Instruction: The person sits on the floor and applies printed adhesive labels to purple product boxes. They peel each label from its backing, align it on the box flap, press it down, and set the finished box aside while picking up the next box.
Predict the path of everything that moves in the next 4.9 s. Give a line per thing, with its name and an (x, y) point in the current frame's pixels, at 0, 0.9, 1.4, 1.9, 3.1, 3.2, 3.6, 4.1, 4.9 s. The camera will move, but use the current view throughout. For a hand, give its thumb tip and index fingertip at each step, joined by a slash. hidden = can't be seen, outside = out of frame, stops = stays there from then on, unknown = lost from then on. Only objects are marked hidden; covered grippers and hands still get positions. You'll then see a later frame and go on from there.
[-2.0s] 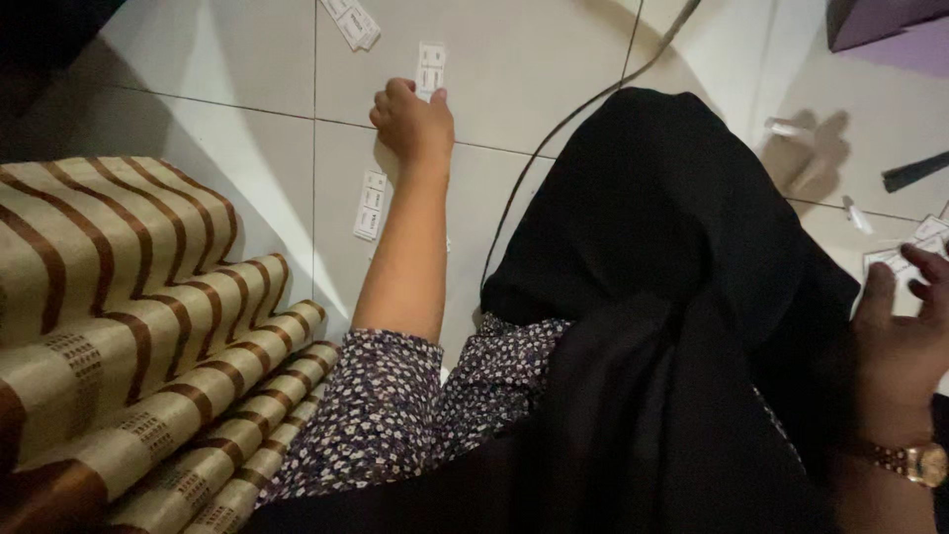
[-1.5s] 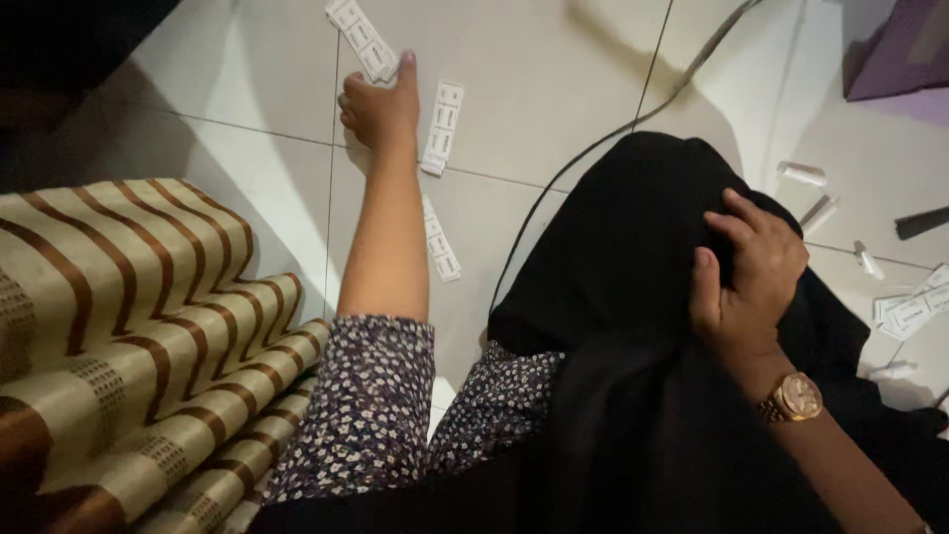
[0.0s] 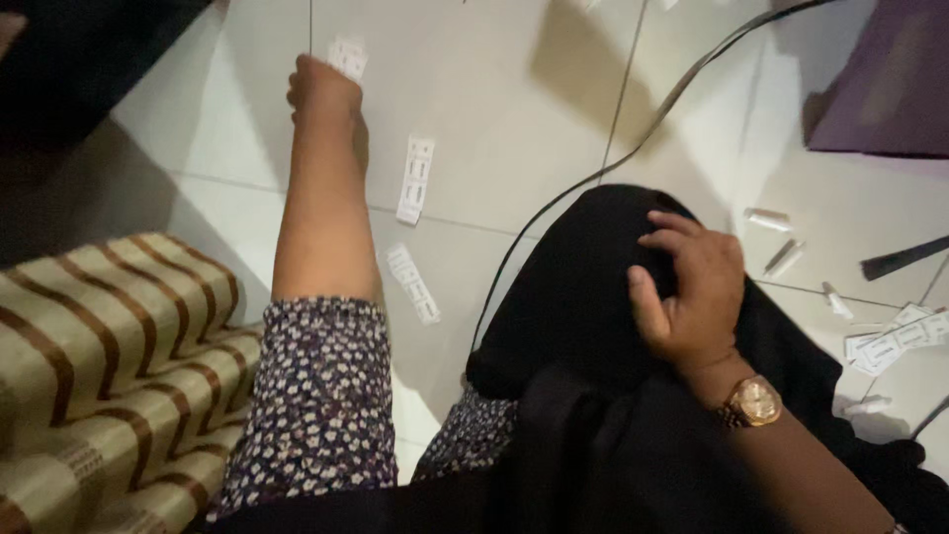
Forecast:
small stack of white labels: (346, 61) (350, 82) stops
bunch of white printed labels: hidden outside outside outside (571, 58) (627, 94) (926, 244) (871, 273) (853, 258)
loose pile of white labels: (894, 340) (894, 340) (894, 340) (894, 340) (894, 340) (923, 333) (945, 340) outside outside
left hand: (353, 79)/(304, 51) (588, 53)/outside (585, 59)/outside outside (561, 94)/(581, 37) (601, 128)/(634, 82) (918, 260)/(937, 243) (871, 296)/(880, 286) (853, 267)/(858, 265)
right hand: (634, 270)/(649, 241) (625, 277)/(639, 248) (622, 283)/(634, 254) (627, 270)/(639, 244) (815, 290)/(844, 284) (845, 303)/(912, 314) (872, 312)/(931, 316) (912, 322)/(907, 314) (885, 292)/(862, 295)

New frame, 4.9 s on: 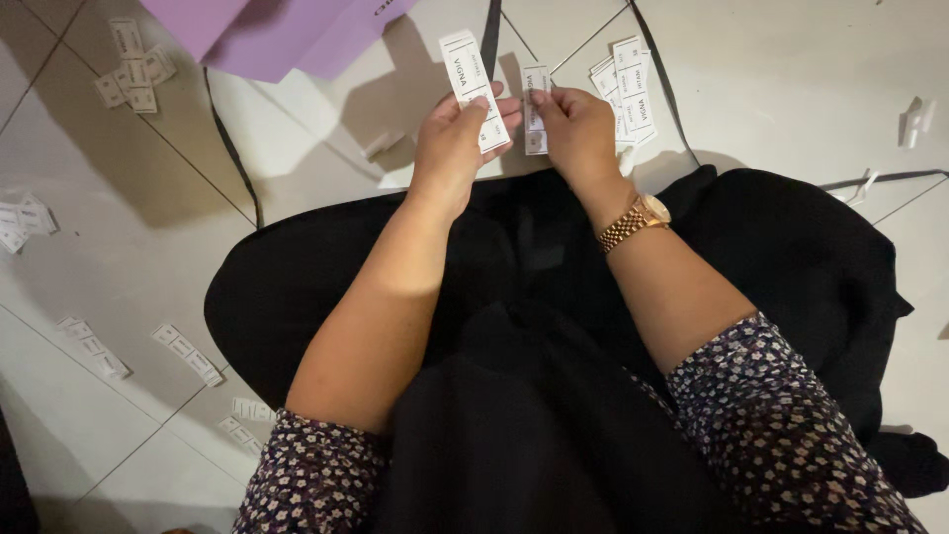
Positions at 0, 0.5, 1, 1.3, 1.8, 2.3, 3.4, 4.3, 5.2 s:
bunch of white printed labels: (474, 92) (481, 93) (467, 94) (465, 92) (479, 94) (477, 96) (520, 110) (519, 91) (515, 98)
left hand: (480, 99)/(498, 85) (501, 108)/(506, 97) (480, 99)/(494, 93) (476, 97)/(494, 89) (494, 105)/(503, 99) (484, 103)/(503, 104) (507, 135)/(504, 120) (480, 83)/(455, 58) (172, 177)/(99, 209)
right hand: (531, 83)/(536, 96) (515, 79)/(525, 72) (536, 76)/(529, 84) (527, 88)/(537, 94) (518, 78)/(528, 78) (524, 78)/(520, 97) (569, 45)/(567, 56) (508, 122)/(520, 66) (325, 291)/(295, 246)

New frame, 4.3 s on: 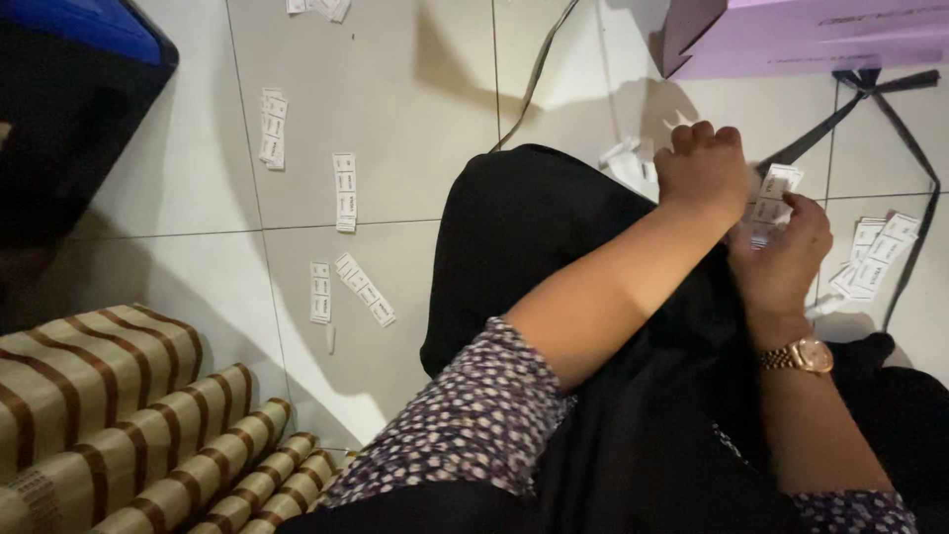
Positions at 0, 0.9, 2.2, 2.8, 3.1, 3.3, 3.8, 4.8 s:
bunch of white printed labels: (319, 7) (319, 7) outside outside outside (388, 76) (709, 173) (725, 190)
left hand: (731, 172)/(724, 140) (433, 57)/(355, 36) (355, 6)/outside outside outside (379, 51)/(382, 42) (670, 149)/(702, 146) (711, 193)/(718, 179)
right hand: (734, 218)/(792, 186) (534, 241)/(541, 189) unknown

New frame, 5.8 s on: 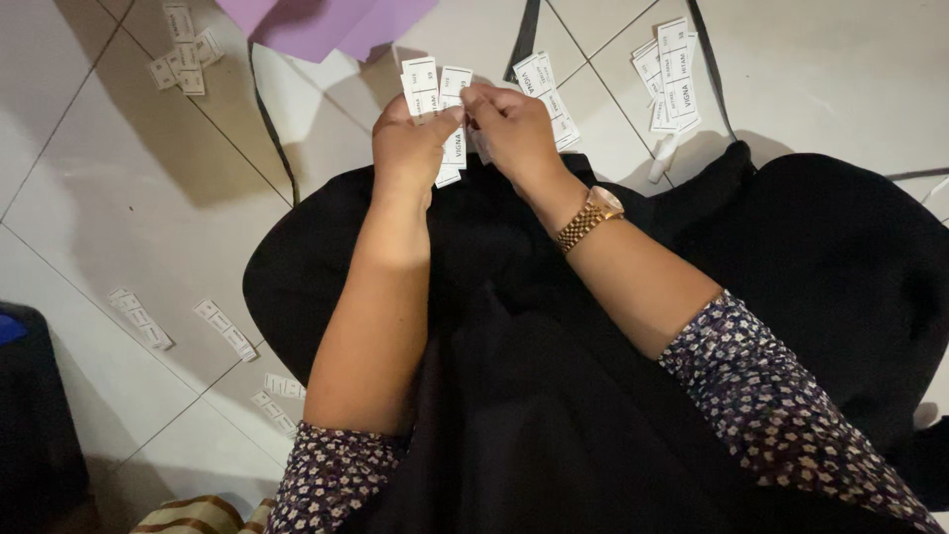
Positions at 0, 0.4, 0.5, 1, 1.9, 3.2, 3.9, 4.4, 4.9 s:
bunch of white printed labels: (436, 116) (436, 119) (425, 118) (443, 118) (440, 118) (256, 259) (208, 264) stops
bunch of white printed labels: (185, 55) (185, 55) (185, 55) (185, 55) (185, 55) (185, 55) (185, 55) (185, 55) (219, 49)
left hand: (457, 102)/(451, 84) (457, 100)/(450, 90) (439, 97)/(441, 87) (454, 111)/(457, 90) (454, 102)/(457, 82) (277, 252)/(257, 247) (280, 214)/(261, 213) (227, 96)/(158, 75) unknown
right hand: (469, 90)/(462, 104) (477, 87)/(480, 99) (487, 83)/(493, 88) (454, 100)/(470, 93) (459, 97)/(476, 83) (448, 135)/(444, 79) (349, 267)/(318, 227) (332, 283)/(304, 242) (330, 287)/(304, 245)

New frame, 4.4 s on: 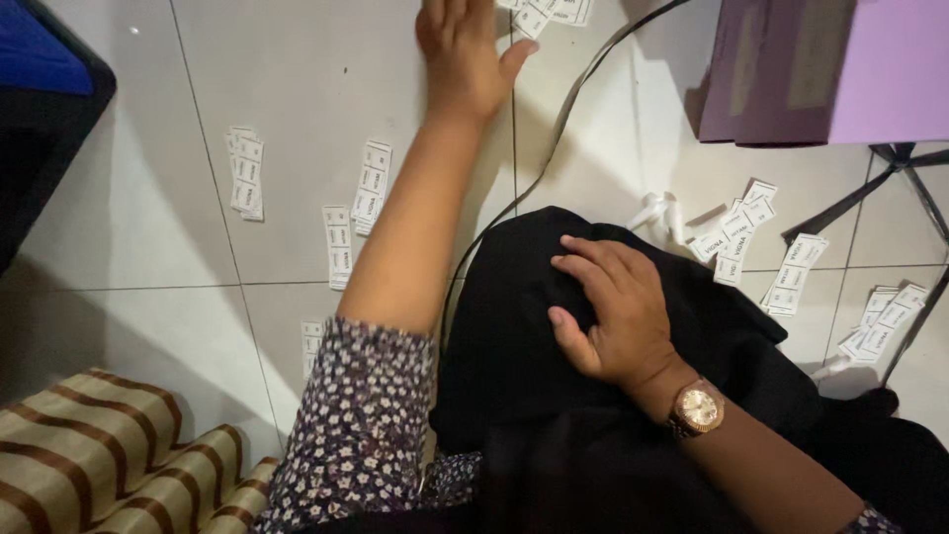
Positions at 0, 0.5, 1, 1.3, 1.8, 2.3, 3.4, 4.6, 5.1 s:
bunch of white printed labels: (546, 13) (556, 13) (564, 13) (562, 15) (537, 24) (640, 95) (782, 257) (799, 293) (787, 281)
right hand: (555, 312)/(560, 261) (552, 314)/(557, 264) (546, 310)/(555, 260) (542, 310)/(552, 258) (541, 302)/(555, 254) (677, 281)/(684, 258) outside (868, 284)/(870, 290) (851, 275)/(835, 278)

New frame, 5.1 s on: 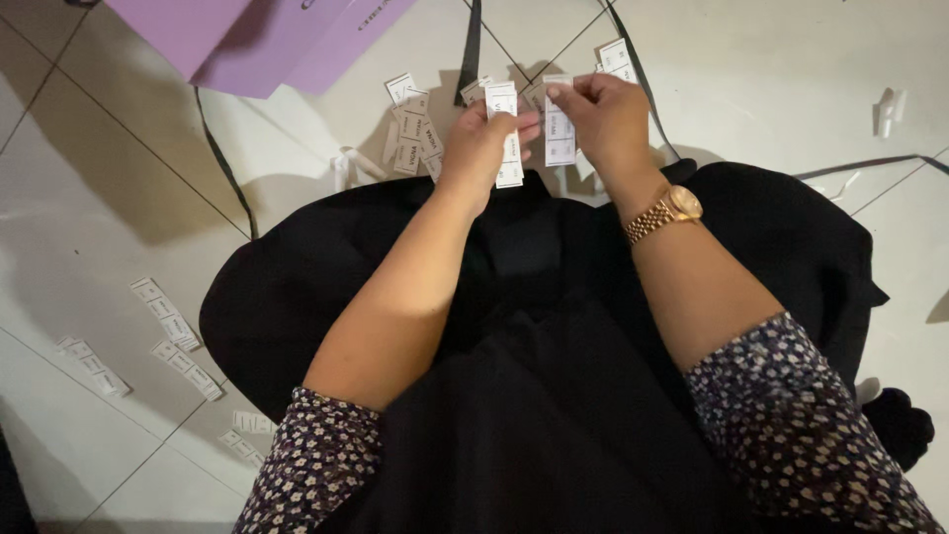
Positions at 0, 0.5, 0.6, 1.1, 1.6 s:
left hand: (520, 114)/(525, 101) (533, 119)/(531, 100) (529, 117)/(529, 98) (534, 111)/(533, 95) (525, 157)/(504, 132)
right hand: (548, 85)/(553, 94) (522, 93)/(524, 120) (533, 82)/(530, 105) (527, 81)/(534, 91) (528, 90)/(568, 52)

